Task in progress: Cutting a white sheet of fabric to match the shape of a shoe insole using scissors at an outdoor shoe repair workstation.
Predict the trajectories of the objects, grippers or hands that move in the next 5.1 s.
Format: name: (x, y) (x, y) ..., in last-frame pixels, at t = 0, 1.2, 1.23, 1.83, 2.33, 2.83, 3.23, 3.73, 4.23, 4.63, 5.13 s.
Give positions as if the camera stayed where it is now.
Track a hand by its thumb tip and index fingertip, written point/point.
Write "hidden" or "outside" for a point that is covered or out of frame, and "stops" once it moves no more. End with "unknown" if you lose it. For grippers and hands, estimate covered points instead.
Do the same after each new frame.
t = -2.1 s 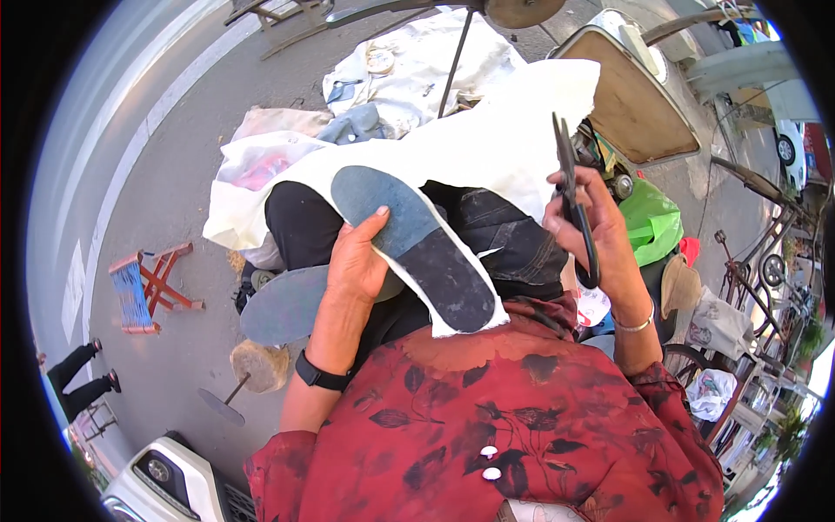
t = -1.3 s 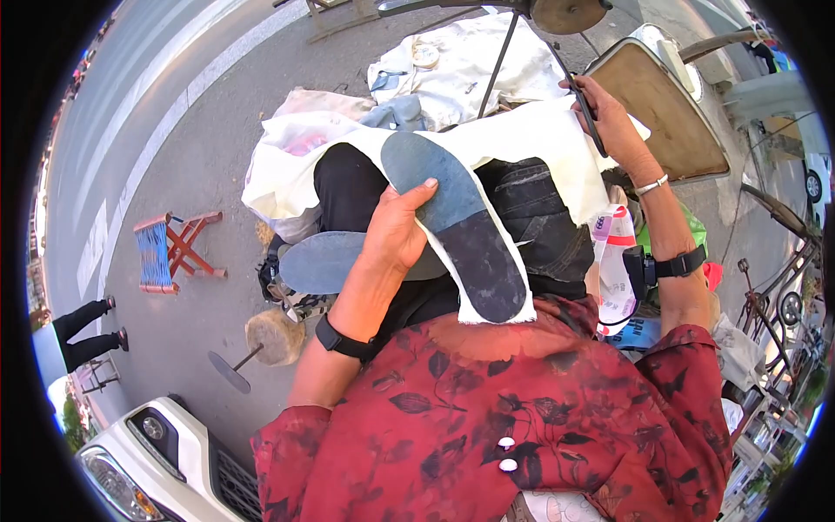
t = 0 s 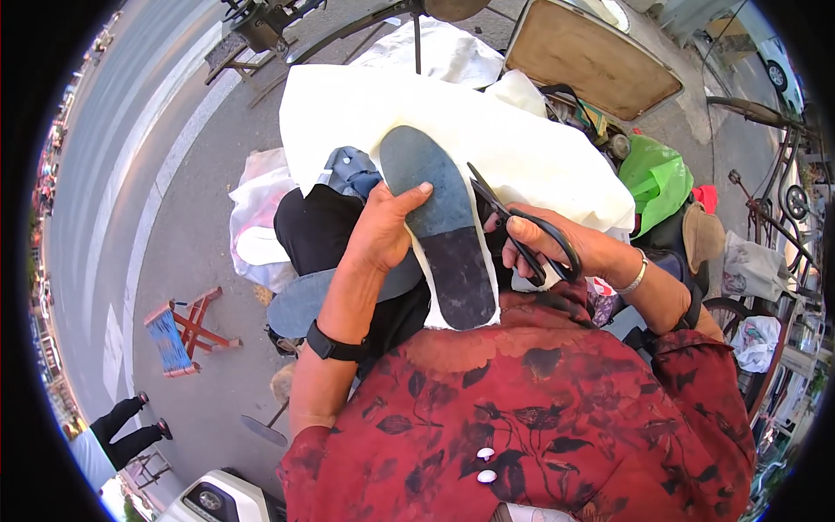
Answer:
blue and black insole: (441, 224) (421, 225) (417, 224) (412, 229) (415, 223) (396, 230) (380, 246) (352, 303) (352, 346) (352, 365) (353, 383)
black-handled scissors: (524, 230) (523, 211) (527, 212) (505, 187) (481, 179) (477, 176) (447, 177) (408, 218) (391, 252) (385, 268) (371, 294)
white fabric sheet: (480, 141) (463, 123) (464, 122) (455, 127) (451, 125) (452, 126) (456, 135) (421, 160) (405, 185) stops
left hand: (434, 186)/(438, 171) (420, 179)/(429, 164) (416, 179)/(426, 163) (413, 191)/(416, 165) (413, 190)/(416, 164) (396, 197)/(399, 166) (382, 218)/(378, 176) (358, 287)/(359, 244) (359, 332)/(364, 290) (360, 349)/(369, 313) (364, 368)/(377, 335)
right hand: (515, 217)/(501, 235) (536, 190)/(506, 220) (541, 191)/(511, 225) (498, 155)/(492, 205) (477, 172)/(466, 202) (484, 181)/(465, 187) (455, 185)/(428, 192) (429, 226)/(402, 233) (406, 266)/(401, 258) (401, 291)/(403, 271) (394, 320)/(390, 285)

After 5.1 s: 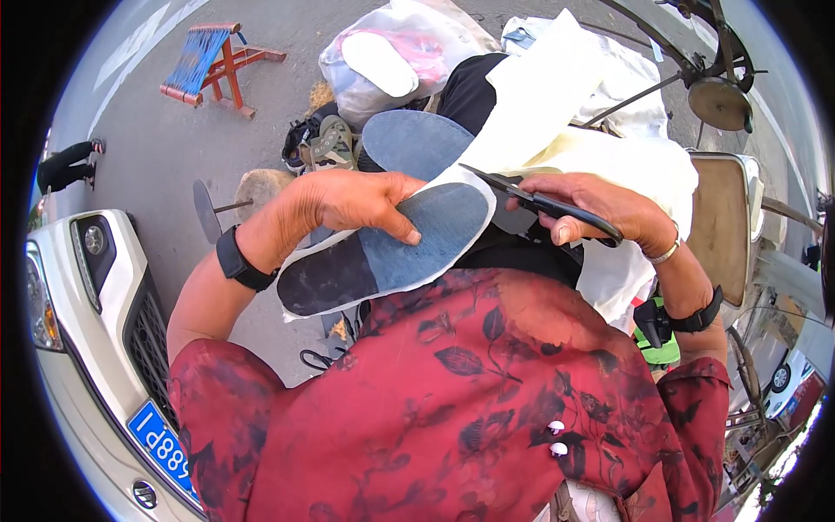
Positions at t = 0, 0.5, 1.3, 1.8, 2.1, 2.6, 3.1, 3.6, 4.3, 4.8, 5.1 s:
blue and black insole: (391, 248) (374, 233) (536, 128) (531, 149) (514, 168) (486, 162) (506, 136) (522, 142) (515, 143) (506, 141) (505, 138)
black-handled scissors: (540, 204) (541, 193) (590, 309) (590, 309) (590, 309) (590, 309) (590, 309) (590, 309) (590, 309) (584, 291) (592, 302)
white fabric sheet: (587, 157) (656, 208) stops
left hand: (428, 247)/(457, 228) (403, 236)/(432, 212) (548, 103)/(563, 73) (538, 102)/(536, 78) (466, 119)/(469, 99) (413, 114)/(400, 72) (483, 41)/outside (503, 24)/(515, 4) (537, 62)/(539, 43) (516, 51)/(517, 37) (519, 48)/(521, 36)
right hand: (560, 249)/(525, 206) (537, 242)/(535, 183) (634, 253)/(648, 232) (556, 215)/(598, 150) (558, 198)/(563, 149) (534, 188)/(533, 141) (537, 168)/(552, 116) (580, 105)/(572, 96) (573, 112)/(565, 105) (593, 312)/(609, 288) (589, 326)/(614, 306)

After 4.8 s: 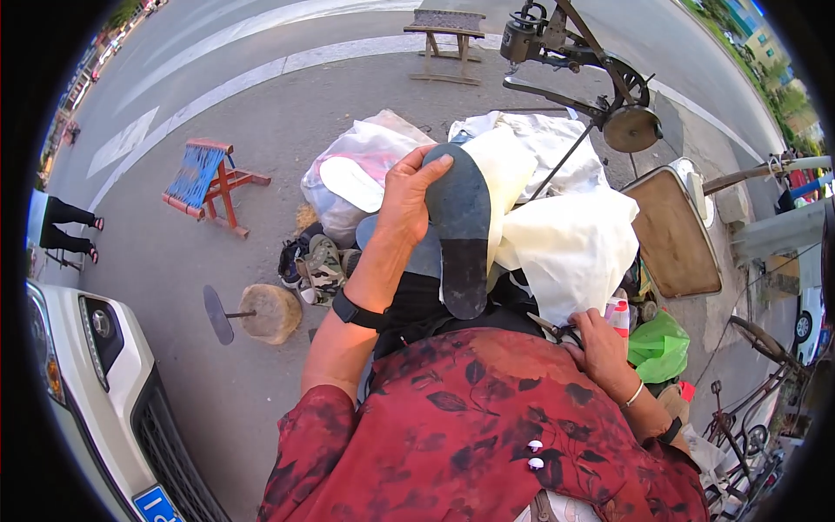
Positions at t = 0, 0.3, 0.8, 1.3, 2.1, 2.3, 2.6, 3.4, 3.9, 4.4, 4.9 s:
black-handled scissors: (558, 331) (571, 342) (581, 217) (525, 181) (531, 189) (532, 192) (541, 192) (550, 190) (549, 190) (576, 196) (560, 338)
left hand: (454, 159)/(453, 149) (456, 156)/(456, 147) (469, 155)/(469, 146) (472, 160)/(472, 147) (480, 172)/(481, 157) (481, 171)/(482, 160) (488, 176)/(487, 164) (493, 184)/(495, 178) (491, 186)/(493, 180) (455, 156)/(466, 159) (346, 155)/(364, 152)
right hand: (574, 348)/(580, 323) (577, 364)/(593, 339) (578, 250)/(601, 214) (527, 220)/(548, 162) (534, 230)/(552, 177) (537, 232)/(556, 179) (544, 231)/(562, 181) (563, 222)/(577, 174) (562, 221)/(576, 175) (577, 228)/(597, 195) (583, 361)/(586, 332)

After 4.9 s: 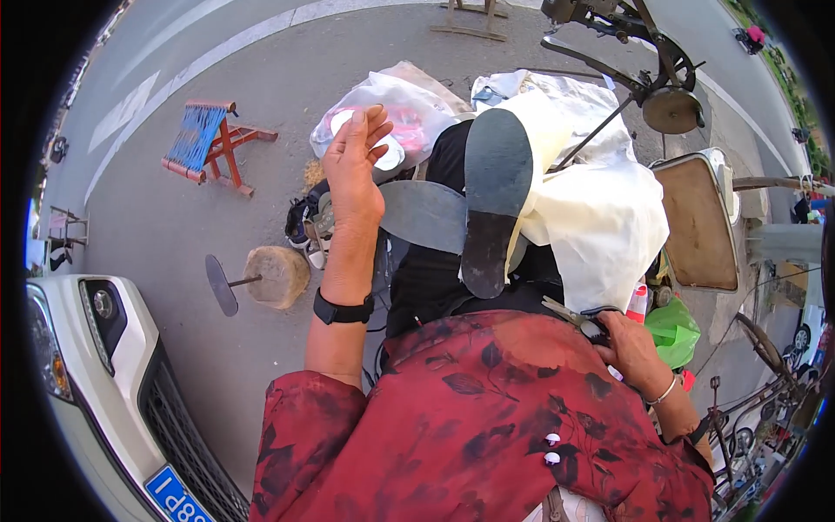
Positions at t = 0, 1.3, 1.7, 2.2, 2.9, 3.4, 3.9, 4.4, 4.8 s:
blue and black insole: (493, 201) (450, 205) (362, 182) (353, 182) (509, 119) (493, 134) (466, 123) (457, 111) (446, 104)
white fabric sheet: (587, 215) (587, 215) (573, 211) (632, 208) stops
plain blue denim insole: (431, 217) (393, 241) (361, 187) (367, 166) (502, 109) (491, 133) hidden hidden hidden
left hand: (360, 114)/(381, 109) (391, 144)/(403, 128) (284, 154)/(283, 137) (267, 137)/(283, 123) (484, 62)/(512, 66) (461, 80)/(499, 85) (441, 73)/(462, 70) (445, 77)/(485, 76) (456, 83)/(478, 70)
right hand: (602, 349)/(609, 319) (455, 162)/(448, 144) (478, 190)/(472, 174) (460, 225)/(456, 150) (541, 236)/(575, 149) (531, 248)/(544, 175) (564, 188)/(549, 159) (542, 190)/(534, 142) (538, 199)/(527, 150)

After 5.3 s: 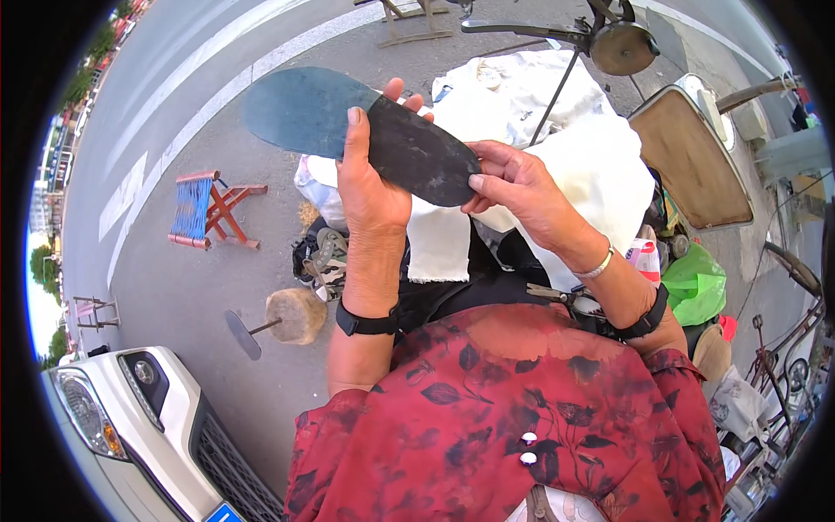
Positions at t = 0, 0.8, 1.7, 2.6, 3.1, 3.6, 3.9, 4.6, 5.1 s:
blue and black insole: (363, 133) (453, 148) (481, 170) (426, 150) (416, 138) (447, 140) (482, 145) (486, 122) (487, 141)
plain blue denim insole: hidden hidden hidden hidden hidden hidden hidden (486, 127) (503, 156)
left hand: (359, 112)/(381, 88) (413, 106)/(406, 55) (478, 164)/(483, 90) (368, 97)/(375, 59) (403, 115)/(419, 93) (468, 150)/(483, 135) (495, 164)/(503, 161) (467, 138)/(475, 76) (417, 160)/(428, 116)
right hand: (480, 177)/(462, 155) (555, 219)/(543, 168) (535, 216)/(521, 196) (505, 177)/(480, 121) (489, 169)/(477, 114) (516, 101)/(491, 60) (515, 94)/(490, 74) (508, 164)/(502, 114) (566, 118)/(549, 108)

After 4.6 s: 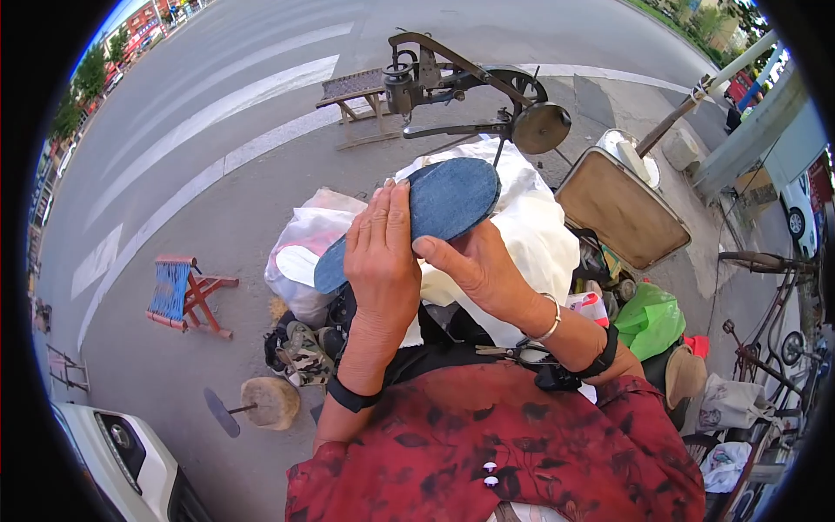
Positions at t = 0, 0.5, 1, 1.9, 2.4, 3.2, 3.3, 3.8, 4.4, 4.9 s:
blue and black insole: (415, 215) (421, 230) (417, 247) (435, 228) (415, 264) (430, 287) (429, 287) (357, 261) stops
plain blue denim insole: (415, 219) (433, 240) (430, 257) (447, 237) (434, 267) (437, 288) (436, 286) (357, 253) stops
left hand: (405, 229)/(405, 182) (369, 247)/(377, 214) (385, 267)/(436, 262) (430, 296)/(429, 256) (440, 362)/(445, 358) (449, 253)/(447, 224) (440, 245)/(447, 235) (299, 213)/(303, 210) (294, 233)/(301, 226) (296, 232)/(304, 224)
right hand: (428, 242)/(427, 208) (475, 203)/(465, 197) (462, 195)/(460, 197) (483, 183)/(476, 181) (451, 249)/(444, 238) (456, 271)/(440, 253) (452, 269)/(438, 251) (424, 261)/(400, 272) (416, 269)/(397, 234) (418, 269)/(399, 233)

